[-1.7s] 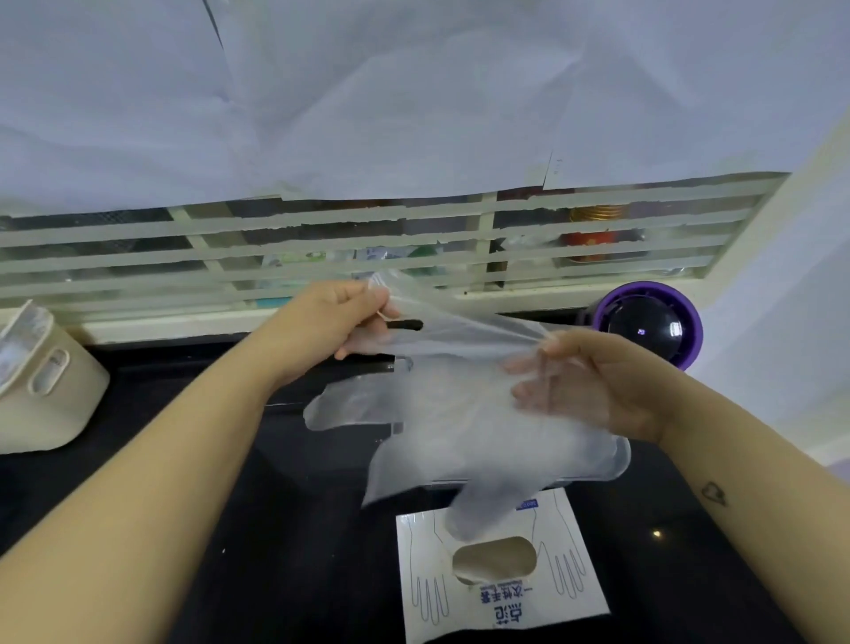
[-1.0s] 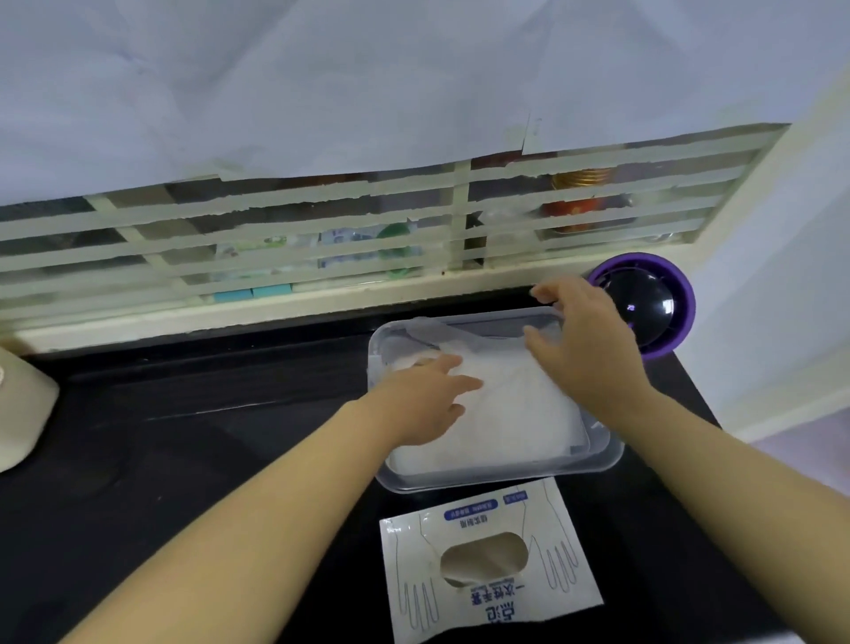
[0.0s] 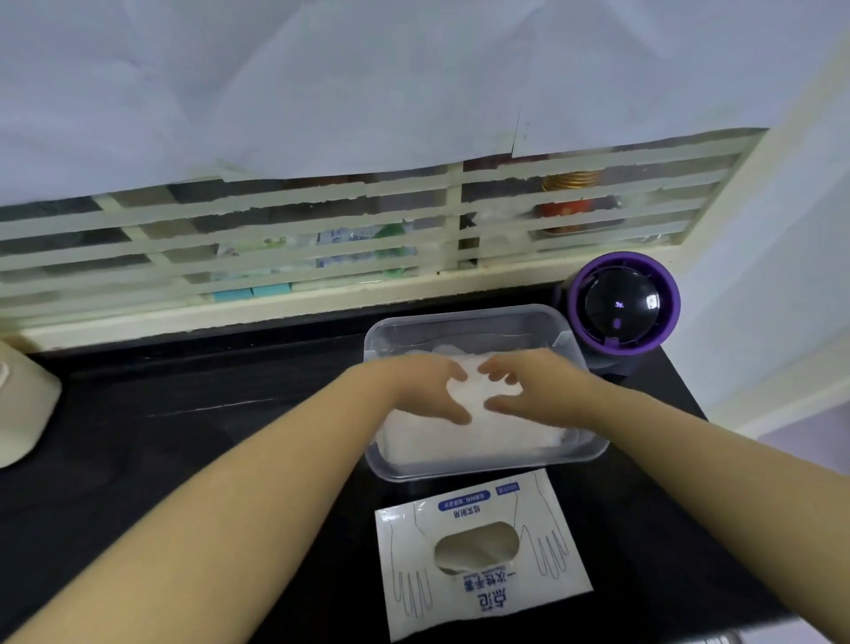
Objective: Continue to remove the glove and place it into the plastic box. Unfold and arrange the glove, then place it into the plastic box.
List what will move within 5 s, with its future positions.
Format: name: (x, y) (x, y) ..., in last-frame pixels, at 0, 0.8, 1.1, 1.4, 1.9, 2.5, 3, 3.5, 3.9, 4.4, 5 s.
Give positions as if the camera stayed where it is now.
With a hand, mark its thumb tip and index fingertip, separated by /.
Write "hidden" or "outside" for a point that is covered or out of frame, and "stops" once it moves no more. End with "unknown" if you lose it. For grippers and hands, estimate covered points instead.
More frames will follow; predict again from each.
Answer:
clear disposable glove: hidden hidden (457, 555) (462, 495) (459, 420) (432, 358) (450, 326) (399, 362) (449, 363) (474, 392) (467, 384)
left hand: (470, 411)/(469, 365) (421, 634)/(443, 501) (419, 634)/(441, 496) (421, 636)/(437, 507) (453, 435)/(469, 416) (404, 348)/(414, 356) (364, 350)/(358, 341) (338, 285)/(454, 320) (379, 328)/(368, 299) (428, 404)/(437, 405) (461, 407)/(460, 389)
right hand: (480, 400)/(473, 360) (443, 556)/(454, 533) (494, 561)/(487, 560) (479, 426)/(479, 440) (505, 416)/(464, 411) (498, 372)/(492, 358) (521, 271)/(512, 277) (472, 446)/(467, 449) (485, 424)/(480, 425) (512, 427)/(508, 424) (469, 433)/(459, 387)

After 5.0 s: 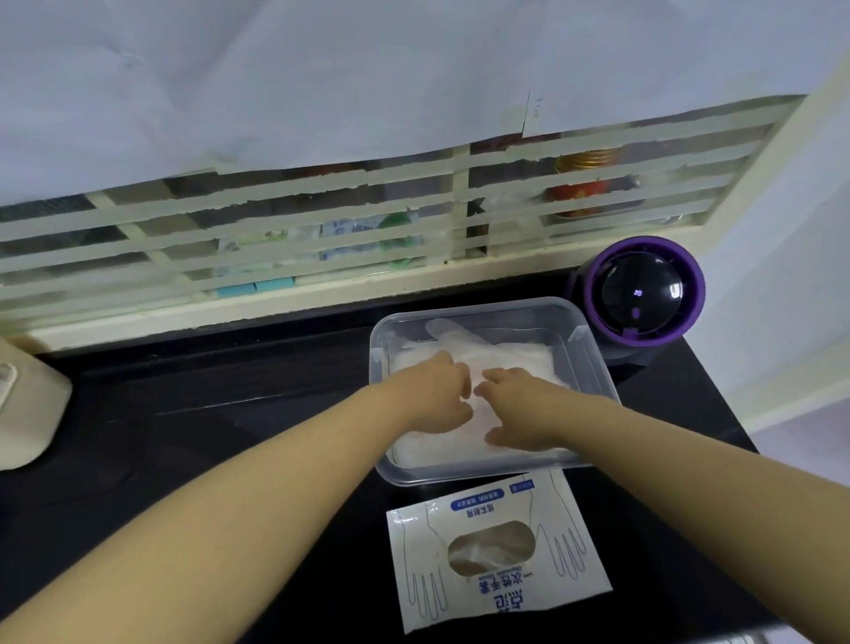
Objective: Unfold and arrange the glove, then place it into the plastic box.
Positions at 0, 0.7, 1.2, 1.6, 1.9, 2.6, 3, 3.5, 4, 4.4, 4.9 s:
clear disposable glove: hidden hidden (490, 557) (470, 553) (469, 568) (499, 488) (450, 420) (455, 377) (490, 357) (512, 415) (480, 384)
left hand: (472, 402)/(471, 383) (476, 433)/(451, 362) (453, 463)/(471, 456) (448, 612)/(478, 546) (448, 618)/(475, 518) (510, 604)/(503, 520) (436, 373)/(464, 368) (390, 338)/(433, 338) (358, 323)/(366, 299) (488, 299)/(517, 273) (365, 277)/(375, 295)
right hand: (480, 428)/(470, 381) (502, 440)/(509, 367) (499, 531)/(487, 533) (470, 547)/(451, 536) (475, 544)/(476, 543) (538, 407)/(505, 418) (513, 394)/(484, 400) (521, 346)/(493, 354) (552, 305)/(515, 307) (545, 308)/(506, 324) (541, 324)/(561, 364)

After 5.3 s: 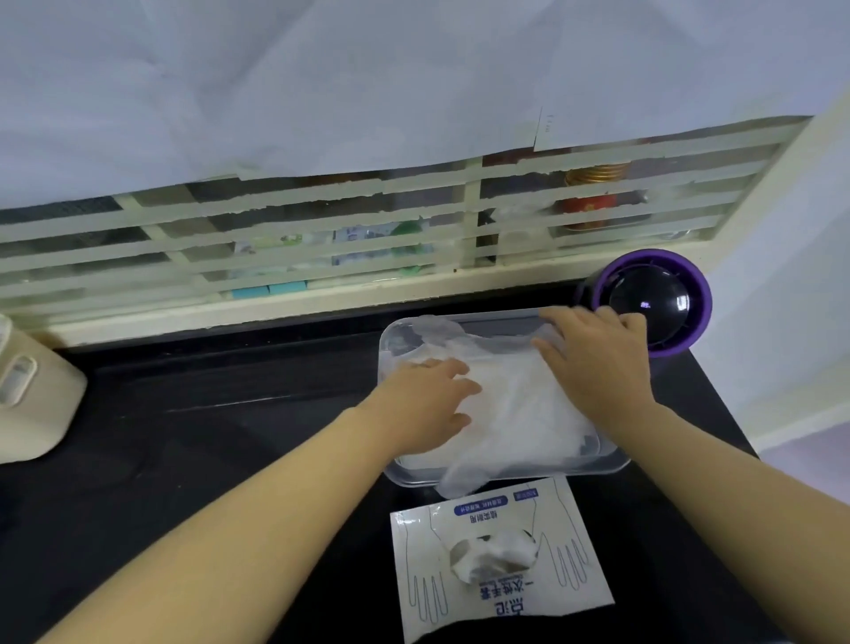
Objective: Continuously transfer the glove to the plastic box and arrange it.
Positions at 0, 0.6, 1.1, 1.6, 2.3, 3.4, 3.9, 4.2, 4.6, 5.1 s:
clear disposable glove: (498, 398) (484, 395) (484, 398) (462, 497) stops
clear disposable glove: hidden hidden hidden (480, 557) (473, 566) (475, 560) (496, 548) (466, 539) (486, 544) (517, 520)
left hand: (471, 408)/(485, 375) (476, 396)/(476, 352) (467, 379)/(463, 359) (445, 523)/(457, 523) (457, 605)/(478, 501) (454, 602)/(475, 499) (454, 601)/(462, 483) (482, 570)/(476, 500) (443, 524)/(434, 544) (412, 536)/(424, 529)
right hand: (543, 331)/(551, 318) (494, 443)/(487, 371) (502, 439)/(485, 379) (490, 555)/(466, 521) (486, 543)/(488, 545) (494, 564)/(506, 559) (547, 531)/(541, 525) (488, 528)/(493, 531) (519, 522)/(509, 527) (554, 506)/(546, 519)

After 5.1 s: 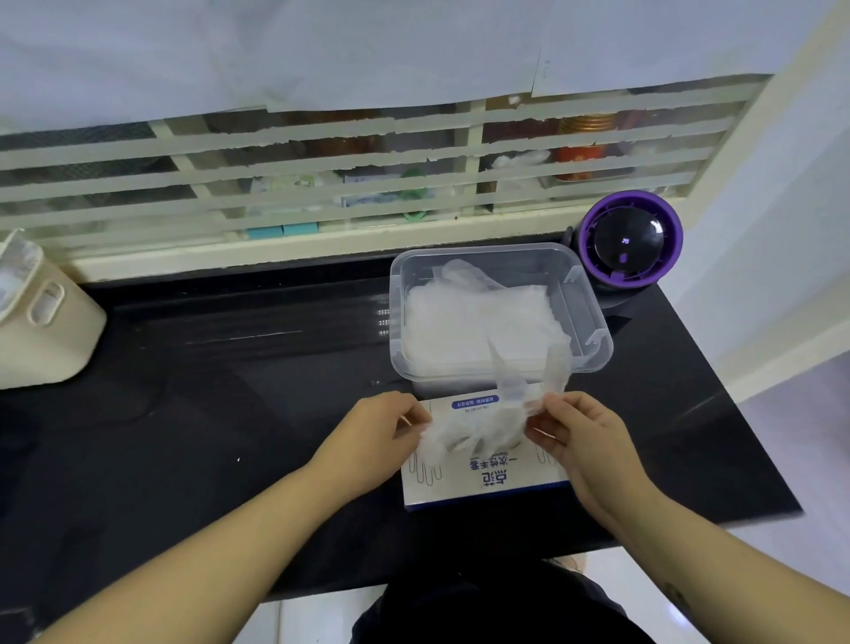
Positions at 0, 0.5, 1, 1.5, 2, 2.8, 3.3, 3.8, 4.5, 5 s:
clear disposable glove: (511, 405) (512, 403) (529, 380) (522, 285) (528, 290) (476, 223) (495, 278) (489, 275) (509, 181) (513, 194)
left hand: (420, 427)/(430, 422) (435, 465)/(473, 444) (429, 431)/(442, 438) (469, 377)/(476, 377) (488, 247)/(503, 239) (311, 218)/(322, 218) (458, 217)/(469, 186) (439, 243)/(446, 247) (384, 185)/(414, 220) (463, 186)/(511, 244)
right hand: (544, 397)/(537, 404) (538, 386)/(530, 401) (597, 305)/(584, 317) (588, 249)/(544, 242) (558, 216)/(499, 236) (522, 210)/(506, 213) (531, 214)/(500, 244) (523, 226)/(504, 249) (550, 143)/(502, 150) (551, 157)/(506, 162)

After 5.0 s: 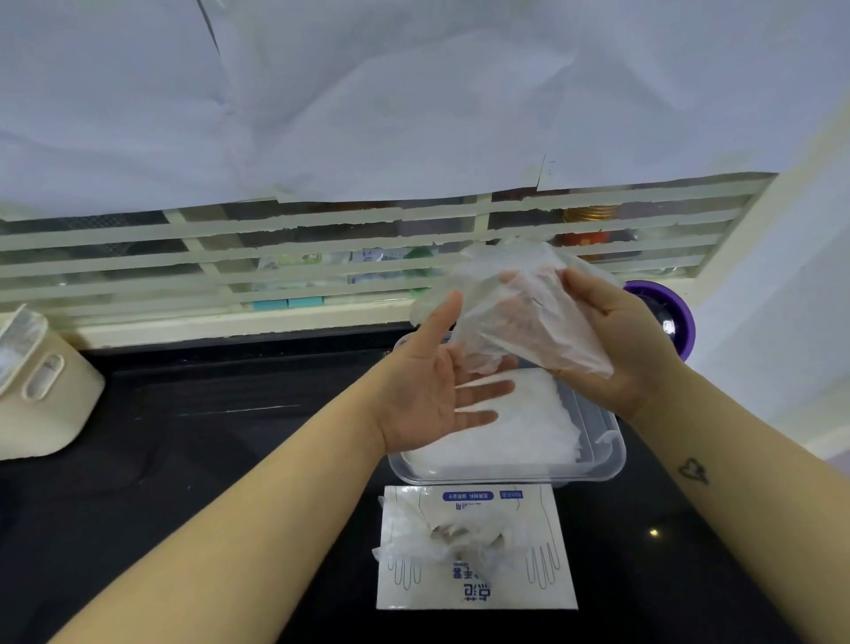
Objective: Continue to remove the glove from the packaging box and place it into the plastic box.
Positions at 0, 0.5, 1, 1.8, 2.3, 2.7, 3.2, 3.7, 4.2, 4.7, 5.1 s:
clear disposable glove: (518, 305) (489, 365) (488, 372) (537, 350) (531, 356) (493, 369) (513, 397) (500, 393) (496, 390) (493, 400) (488, 404)
left hand: (467, 299)/(517, 350) (454, 396)/(452, 394) (453, 340)/(433, 291) (438, 342)/(439, 313) (469, 395)/(466, 341) (353, 369)/(356, 343) (489, 430)/(507, 396) (493, 423)/(500, 389) (501, 457)/(482, 395) (477, 462)/(472, 391) (474, 465)/(470, 397)
right hand: (558, 270)/(511, 272) (536, 344)/(523, 364) (510, 340)/(519, 366) (575, 307)/(583, 328) (542, 295)/(521, 314) (543, 343)/(529, 354) (541, 360)/(540, 326) (491, 451)/(497, 387) (497, 458)/(498, 385) (502, 464)/(504, 383) (498, 466)/(506, 381)

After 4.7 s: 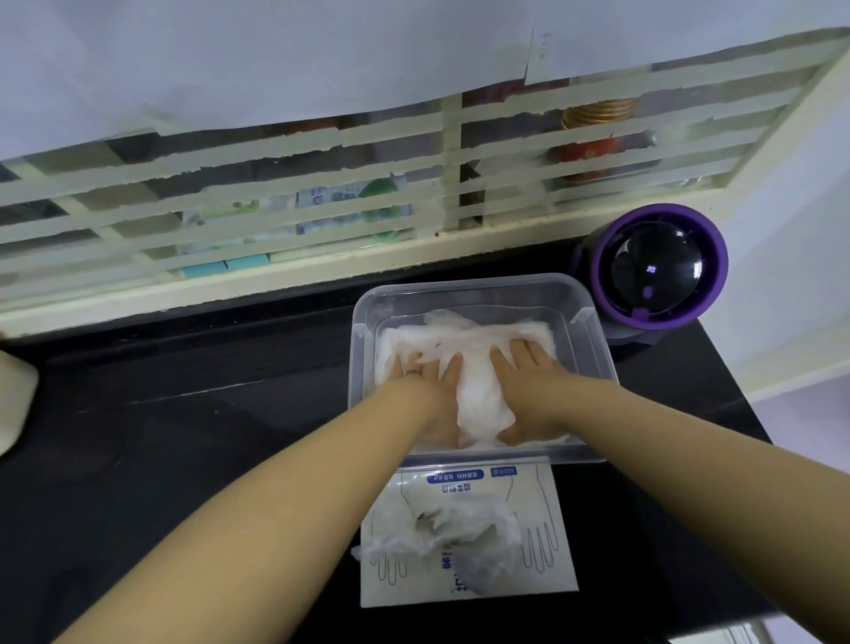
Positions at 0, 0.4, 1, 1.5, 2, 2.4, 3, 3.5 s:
clear disposable glove: (475, 378) (472, 379) (466, 493) stops
crumpled bunch of clear gloves: (454, 535) (454, 535) (454, 535) (471, 523) (422, 555) (427, 530) (460, 534) (492, 491)
left hand: (464, 433)/(457, 350) (462, 433)/(455, 356) (455, 414)/(472, 395) (444, 497)/(438, 517) (423, 447)/(442, 483) (400, 413)/(423, 450) (469, 506)/(475, 426) (424, 490)/(450, 426)
right hand: (493, 434)/(493, 339) (489, 432)/(496, 335) (486, 453)/(511, 446) (503, 513)/(477, 482) (472, 536)/(474, 501) (480, 521)/(487, 460) (476, 442)/(480, 458) (560, 415)/(550, 439)

